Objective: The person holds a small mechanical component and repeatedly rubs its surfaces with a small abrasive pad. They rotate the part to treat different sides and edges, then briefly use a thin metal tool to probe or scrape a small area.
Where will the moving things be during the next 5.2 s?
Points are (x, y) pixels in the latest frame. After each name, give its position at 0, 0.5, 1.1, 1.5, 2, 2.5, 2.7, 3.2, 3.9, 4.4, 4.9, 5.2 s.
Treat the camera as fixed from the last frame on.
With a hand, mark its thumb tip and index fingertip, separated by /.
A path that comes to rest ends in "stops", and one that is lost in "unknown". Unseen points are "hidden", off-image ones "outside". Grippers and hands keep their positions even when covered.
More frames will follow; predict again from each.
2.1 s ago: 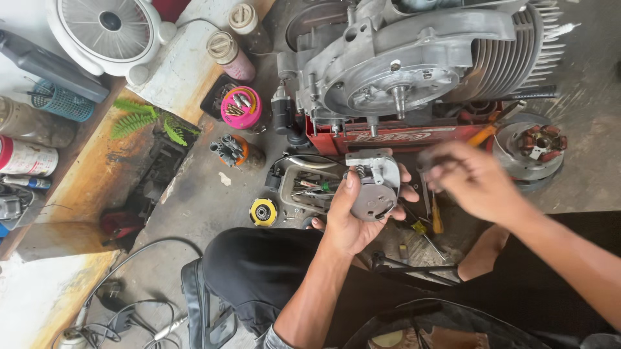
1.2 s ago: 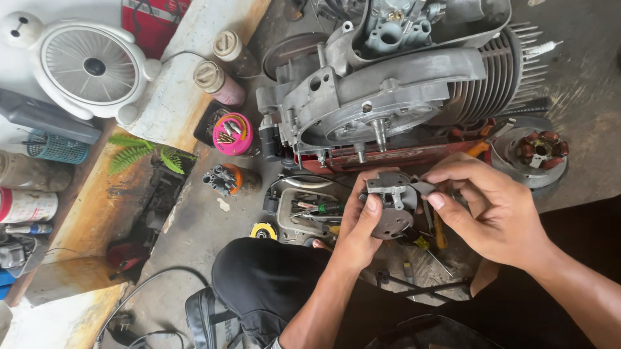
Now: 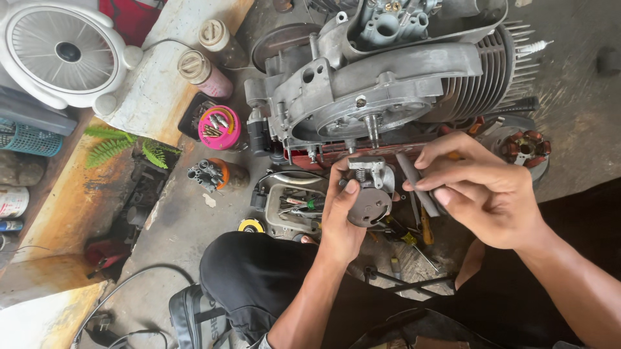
grey metal gear selector housing: (370, 192) (372, 192) (370, 194) (373, 194) (376, 190) (378, 190) (381, 190) (374, 196) (380, 196) stops
folded dark grey sandpaper: (417, 185) (409, 175) (406, 183) (395, 190) (401, 191) (402, 194) (404, 194) (410, 180) (405, 188) stops
left hand: (355, 185)/(361, 162) (351, 182)/(359, 167) (338, 171)/(386, 168) (342, 172)/(383, 169) (351, 175)/(374, 160) (357, 181)/(380, 158) (357, 184)/(381, 158) (337, 173)/(398, 176) (354, 185)/(377, 169) (352, 184)/(378, 170) (351, 180)/(379, 170) (351, 182)/(374, 168)
right hand: (437, 193)/(421, 185) (418, 187)/(413, 167) (413, 191)/(412, 178) (402, 194)/(399, 183) (403, 194)/(407, 190) (405, 194)/(406, 192) (407, 193)/(407, 191) (418, 186)/(417, 174) (410, 190)/(413, 187) (411, 190)/(419, 193) (409, 196)/(416, 203) (409, 193)/(417, 193)

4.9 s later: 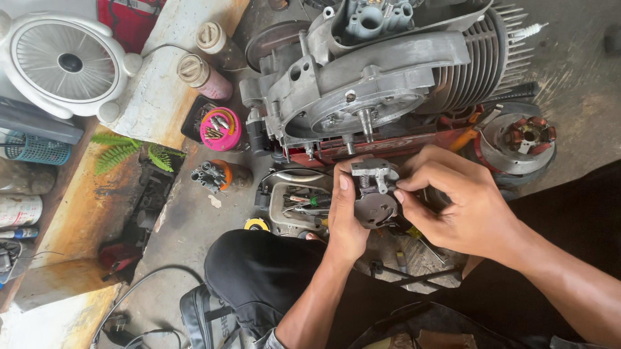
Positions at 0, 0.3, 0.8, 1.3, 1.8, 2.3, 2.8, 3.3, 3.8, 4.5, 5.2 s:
folded dark grey sandpaper: (395, 187) (395, 183) (394, 178) (407, 171) (410, 176) (405, 177) (406, 181) stops
left hand: (344, 176)/(372, 165) (343, 178)/(368, 163) (347, 182)/(367, 165) (352, 181)/(372, 170) (359, 196)/(376, 154) (373, 198)/(373, 156) (375, 199)/(375, 157) (372, 200)/(375, 160) (375, 200)/(375, 160) (380, 201)/(377, 162) (370, 197)/(371, 158)
right hand: (401, 190)/(408, 196) (400, 186)/(408, 186) (400, 181)/(407, 182) (419, 179)/(418, 165) (416, 187)/(412, 173) (408, 183)/(411, 174) (412, 181)/(416, 181) (412, 182)/(414, 179) (414, 182)/(418, 185) (411, 183)/(419, 190) (410, 182)/(416, 186)

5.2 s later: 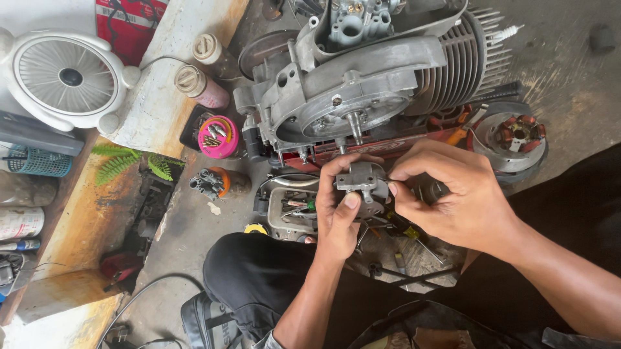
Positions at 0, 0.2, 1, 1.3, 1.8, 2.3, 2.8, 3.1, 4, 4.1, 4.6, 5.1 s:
grey metal gear selector housing: (365, 186) (364, 187) (356, 190) (353, 193) (352, 196) (348, 192) (343, 191) (333, 185) (326, 178) stops
folded dark grey sandpaper: (390, 180) (389, 181) (385, 194) (384, 197) (384, 202) (381, 199) (379, 198) (380, 197) (367, 196) stops
left hand: (356, 196)/(357, 159) (354, 196)/(357, 159) (362, 223)/(349, 169) (357, 225)/(344, 179) (350, 231)/(340, 183) (343, 226)/(336, 179) (333, 226)/(330, 175) (306, 213)/(313, 165) (292, 190)/(310, 154) (293, 190)/(308, 155) (293, 194)/(303, 159) (294, 200)/(302, 160)
right hand: (393, 180)/(399, 184) (393, 181)/(399, 185) (390, 195)/(393, 188) (390, 204)/(392, 195) (390, 204)/(392, 199) (386, 199)/(389, 197) (383, 199)/(386, 195) (384, 198)/(387, 194) (372, 199)/(376, 197) (372, 199)/(376, 197) (366, 195)/(370, 189) (368, 197)/(372, 193)

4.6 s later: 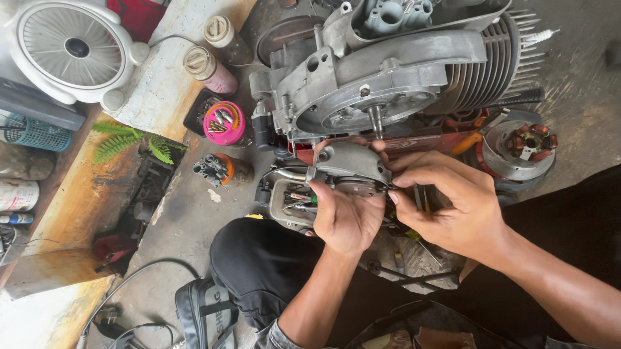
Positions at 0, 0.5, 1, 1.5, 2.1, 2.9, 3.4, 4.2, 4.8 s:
grey metal gear selector housing: (349, 168) (350, 172) (349, 172) (348, 173) (349, 172) (352, 181) (357, 186) (369, 191) (376, 191)
folded dark grey sandpaper: (391, 187) (393, 190) (390, 192) (389, 192) (389, 192) (392, 197) (396, 199) (400, 199) (406, 201)
left hand: (316, 183)/(328, 148) (318, 189)/(328, 149) (317, 189)/(327, 151) (316, 190)/(324, 152) (314, 188)/(325, 151) (331, 204)/(333, 158) (351, 220)/(341, 167) (379, 225)/(357, 173) (397, 223)/(371, 173)
right hand: (393, 189)/(399, 183) (395, 192)/(400, 188) (392, 194)/(397, 190) (392, 194)/(397, 190) (392, 195)/(398, 189) (398, 201)/(401, 192) (398, 200)/(404, 194) (405, 201)/(409, 190) (409, 202)/(415, 195)

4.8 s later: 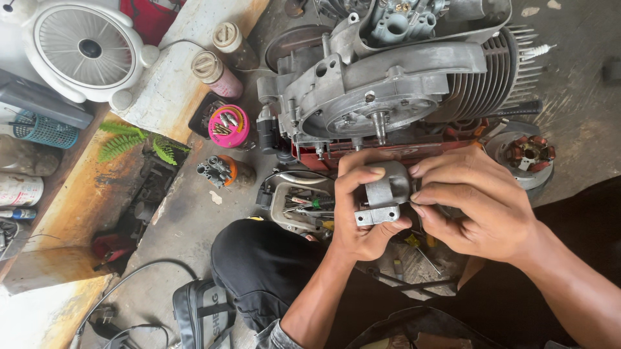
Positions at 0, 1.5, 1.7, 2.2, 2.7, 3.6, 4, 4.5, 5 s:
grey metal gear selector housing: (383, 191) (393, 191) (393, 190) (388, 192) (381, 199) (392, 197) (403, 202) (409, 203) (398, 187)
folded dark grey sandpaper: (410, 202) (414, 201) (413, 203) (417, 200) (425, 199) (416, 195) (427, 199) (444, 195) (436, 170)
left hand: (403, 222)/(378, 174) (416, 218)/(387, 174) (418, 216)/(387, 174) (415, 220)/(382, 178) (407, 235)/(370, 188) (420, 223)/(386, 179) (423, 220)/(404, 184) (397, 202)/(411, 188) (412, 223)/(395, 164)
right hand: (414, 203)/(419, 197) (418, 202)/(425, 194) (416, 205)/(422, 196) (421, 202)/(424, 193) (434, 203)/(430, 189) (424, 200)/(424, 190) (429, 202)/(429, 196) (429, 202)/(436, 192) (442, 178)/(452, 168)

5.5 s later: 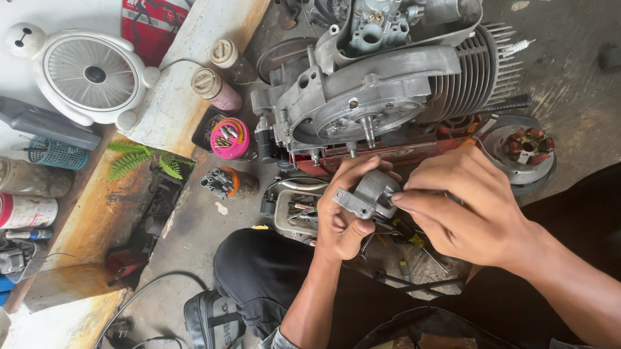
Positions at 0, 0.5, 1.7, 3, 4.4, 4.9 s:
folded dark grey sandpaper: (391, 198) (386, 192) (437, 188) (417, 190) (403, 182) (401, 185)
left hand: (366, 228)/(379, 163) (365, 221)/(376, 161) (392, 227)/(376, 170) (390, 224)/(370, 174) (395, 221)/(375, 168) (399, 222)/(376, 170)
right hand: (406, 195)/(401, 197) (402, 197)/(393, 191) (427, 192)/(416, 186) (425, 194)/(417, 185) (408, 183)/(416, 177) (407, 185)/(414, 179)

